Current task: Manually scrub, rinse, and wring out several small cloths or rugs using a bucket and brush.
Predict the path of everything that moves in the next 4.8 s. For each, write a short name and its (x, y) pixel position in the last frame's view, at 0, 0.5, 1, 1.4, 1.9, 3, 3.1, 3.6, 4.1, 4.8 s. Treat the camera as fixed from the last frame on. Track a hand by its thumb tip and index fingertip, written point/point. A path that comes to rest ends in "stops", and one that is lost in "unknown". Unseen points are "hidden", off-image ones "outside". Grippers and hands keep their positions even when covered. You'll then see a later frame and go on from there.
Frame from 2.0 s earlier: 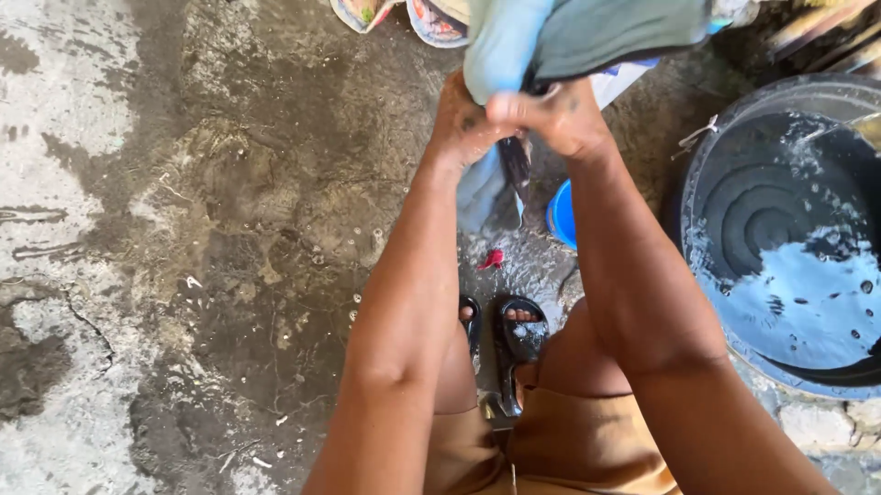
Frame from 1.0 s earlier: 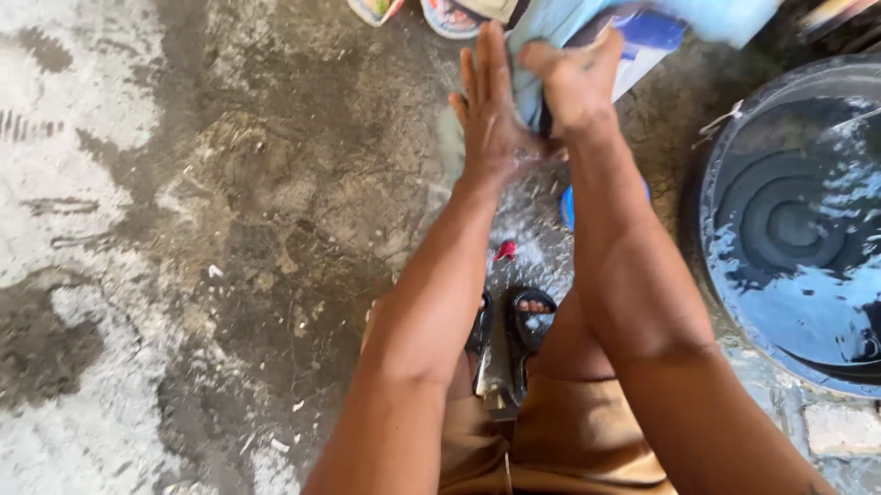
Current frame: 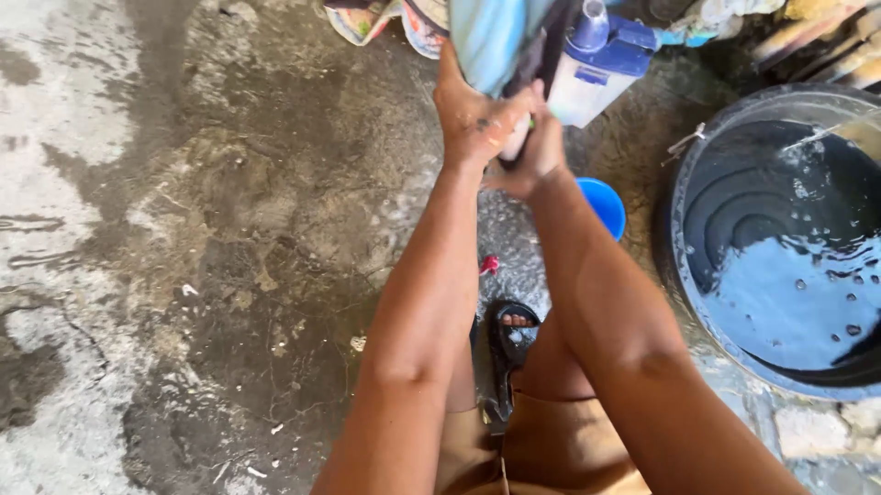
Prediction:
beige quilted mat with dark border and light blue back: (507, 55) (479, 63) (491, 74) (501, 87) (533, 114) (598, 168) (610, 174) (612, 198) (632, 171) (410, 181)
blue plastic water dipper: (599, 210) (599, 210) (599, 210) (599, 210) (593, 211) outside outside (743, 245) outside (683, 131)
left hand: (535, 87)/(482, 36) (518, 68)/(468, 44) (518, 70)/(470, 44) (531, 95)/(481, 83) (569, 135)/(512, 133) (679, 166)/(621, 188) (689, 177)/(630, 198) (679, 209)/(637, 228) (643, 149)/(629, 162) (472, 114)/(466, 125)
right hand: (552, 72)/(484, 76) (533, 69)/(502, 76) (527, 70)/(480, 72) (544, 109)/(521, 128) (581, 246)/(574, 266) (730, 250)/(752, 229) (741, 260)/(758, 247) (669, 298)/(674, 297) (766, 236)/(748, 237) (642, 158)/(622, 157)

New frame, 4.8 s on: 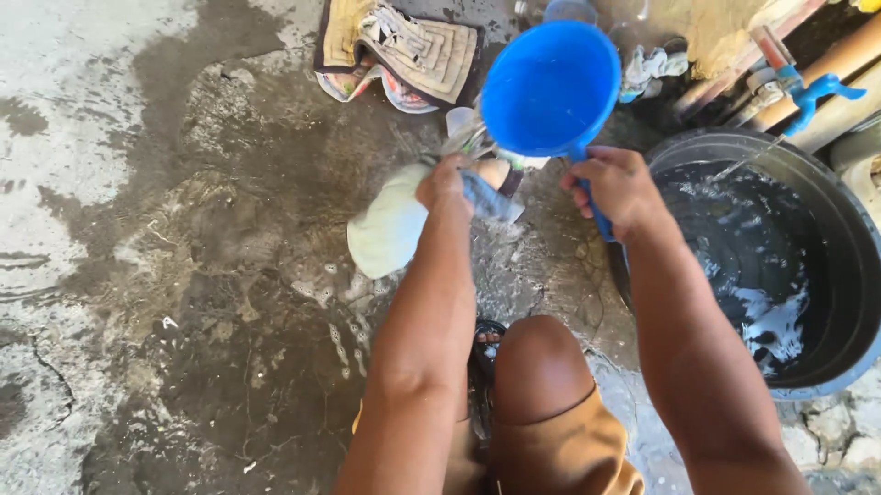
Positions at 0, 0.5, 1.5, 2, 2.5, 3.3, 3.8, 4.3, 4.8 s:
beige quilted mat with dark border and light blue back: (413, 206) (444, 178) (429, 175) (432, 173) (459, 148) (478, 104) (463, 109) (465, 110) (471, 115)
blue plastic water dipper: (549, 89) (491, 59) (435, 85) (510, 187) (499, 209) stops
left hand: (460, 153)/(456, 163) (423, 139)/(425, 149) (421, 134)/(422, 145) (418, 127)/(418, 137) (428, 116)/(432, 124) (506, 148)/(431, 69) (500, 122)/(465, 90) (490, 113)/(464, 84) (490, 114)/(469, 84)
right hand: (581, 165)/(569, 166) (544, 135)/(532, 140) (483, 147)/(488, 142) (517, 232)/(515, 239) (484, 211)/(505, 161) (471, 79)/(475, 63) (452, 93)/(461, 71) (459, 198)/(470, 126) (464, 147)/(470, 122)

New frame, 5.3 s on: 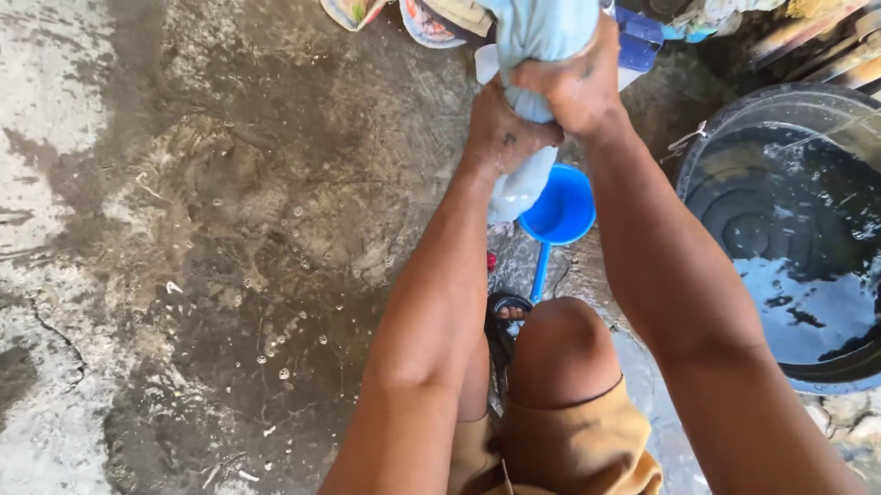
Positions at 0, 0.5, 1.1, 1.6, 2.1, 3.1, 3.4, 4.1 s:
beige quilted mat with dark border and light blue back: (534, 89) (507, 59) (472, 40) (490, 78) (493, 102) (515, 107) (530, 97) (575, 92)
blue plastic water dipper: (557, 205) (557, 205) (557, 205) (557, 205) (557, 205) (557, 205) (557, 205) (659, 115)
left hand: (563, 125)/(542, 72) (545, 69)/(527, 63) (513, 52)/(499, 26) (506, 56)/(501, 31) (475, 71)/(494, 76) (544, 113)/(528, 73) (556, 120)/(532, 70) (607, 118)/(568, 52)
right hand: (523, 72)/(531, 23) (493, 160)/(506, 99) (529, 106)/(573, 18) (610, 31)/(560, 34) (560, 60)/(566, 58) (611, 158)/(652, 119) (562, 229)/(583, 258) (610, 175)/(599, 184)

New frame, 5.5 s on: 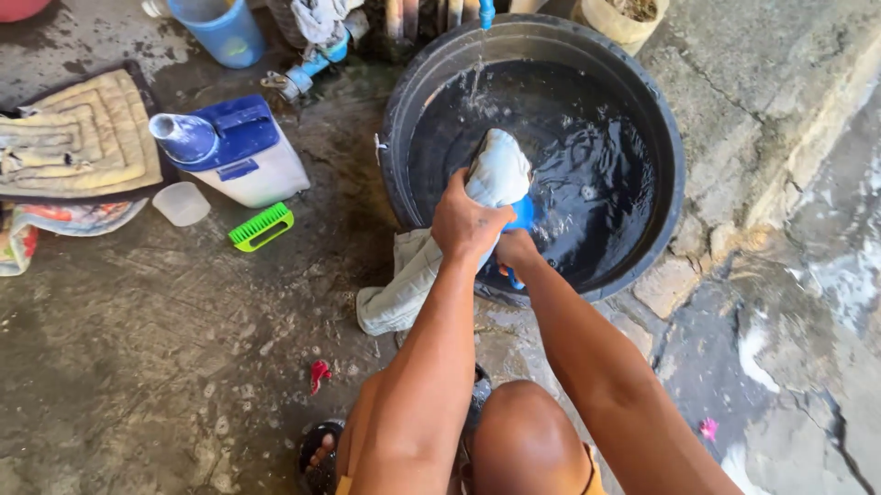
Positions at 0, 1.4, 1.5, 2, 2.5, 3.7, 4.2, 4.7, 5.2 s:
beige quilted mat with dark border and light blue back: (440, 241) (82, 343) (119, 351) (154, 353) (163, 343) (159, 358) (123, 394) (136, 398) (146, 384)
blue plastic water dipper: (518, 216) outside outside outside outside (14, 348) (330, 293) (373, 281) (382, 287)
left hand: (510, 212)/(468, 172) (105, 324)/(7, 342) (88, 335)/(13, 336) (126, 338)/(78, 328) (129, 337)/(79, 330) (130, 351)/(102, 339) (97, 386)/(53, 366) (103, 397)/(48, 369) (102, 396)/(58, 366)
right hand: (499, 242)/(498, 251) (106, 330)/(126, 332) (83, 338)/(93, 340) (83, 365)/(97, 365) (97, 371)/(114, 373) (130, 367)/(130, 357) (355, 321)/(360, 325) (397, 320)/(409, 319) (322, 323)/(316, 266)

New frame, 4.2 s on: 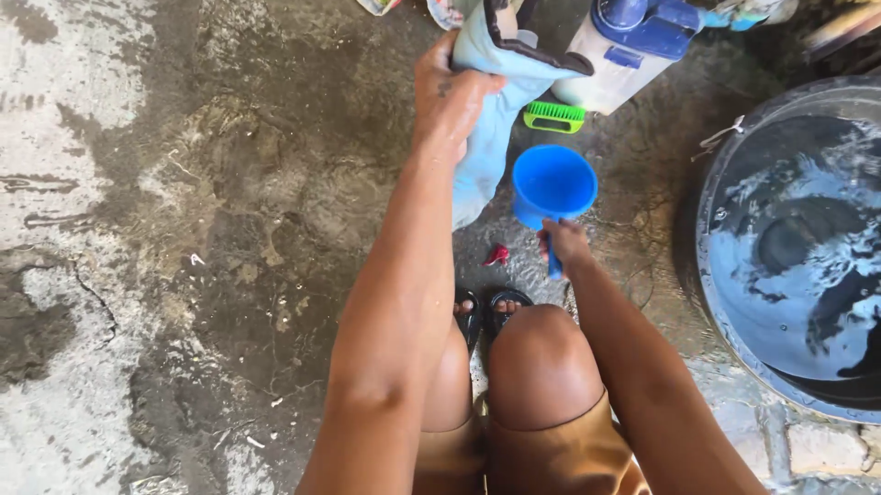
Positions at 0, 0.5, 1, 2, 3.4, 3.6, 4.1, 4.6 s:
beige quilted mat with dark border and light blue back: (496, 103) (515, 114) (539, 112) (454, 208) (450, 212) (440, 212) (445, 210) (450, 212)
blue plastic water dipper: (553, 184) (554, 208) (597, 216) stops
green scrub brush: (553, 117) (553, 117) (553, 117) (553, 117) (380, 57) (424, 91) (346, 80) (296, 58)
left hand: (499, 80)/(492, 37) (508, 91)/(506, 36) (516, 89)/(517, 41) (428, 230)/(427, 209) (419, 263)/(401, 229) (417, 263)/(395, 223) (417, 260)/(367, 226) (412, 273)/(370, 232)
right hand: (545, 221)/(543, 227) (544, 251)/(546, 259) (560, 197)/(609, 157) (482, 259)/(486, 211) (443, 232)/(443, 212) (494, 207)/(507, 177) (453, 217)/(452, 200) (422, 224)/(417, 198)

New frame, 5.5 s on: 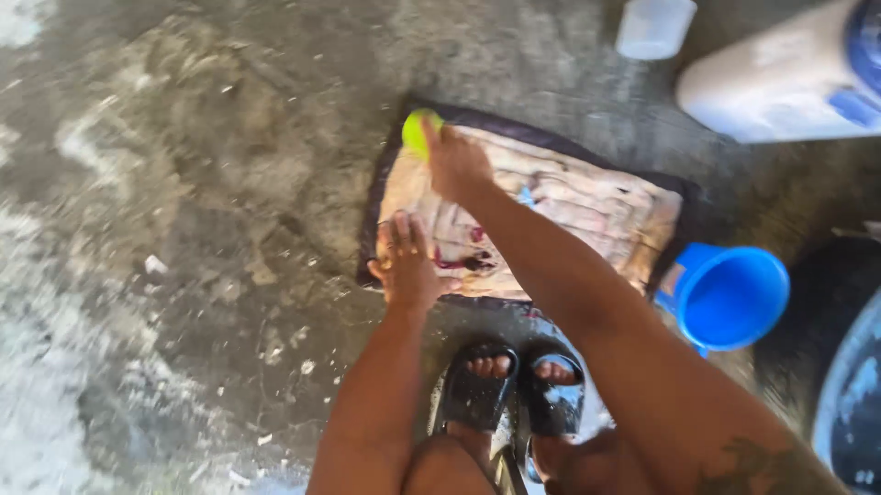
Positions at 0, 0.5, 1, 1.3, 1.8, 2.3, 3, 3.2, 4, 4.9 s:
green scrub brush: (421, 132) (506, 207) (632, 265) (537, 269) (450, 287) (506, 267) (411, 205) (424, 140) (401, 127) (573, 160)
left hand: (457, 288)/(412, 219) (456, 282)/(410, 210) (451, 280)/(405, 207) (440, 280)/(401, 207) (396, 273)/(392, 213) (416, 277)/(396, 214) (427, 269)/(366, 216) (425, 266)/(366, 216) (425, 267)/(370, 216) (422, 262)/(365, 209)
right hand: (444, 175)/(434, 123) (546, 215)/(552, 194) (601, 288)/(620, 256) (558, 295)/(551, 263) (464, 295)/(439, 287) (527, 278)/(504, 253) (448, 202)/(462, 158) (445, 179)/(435, 148) (430, 166)/(404, 116) (560, 204)/(571, 168)

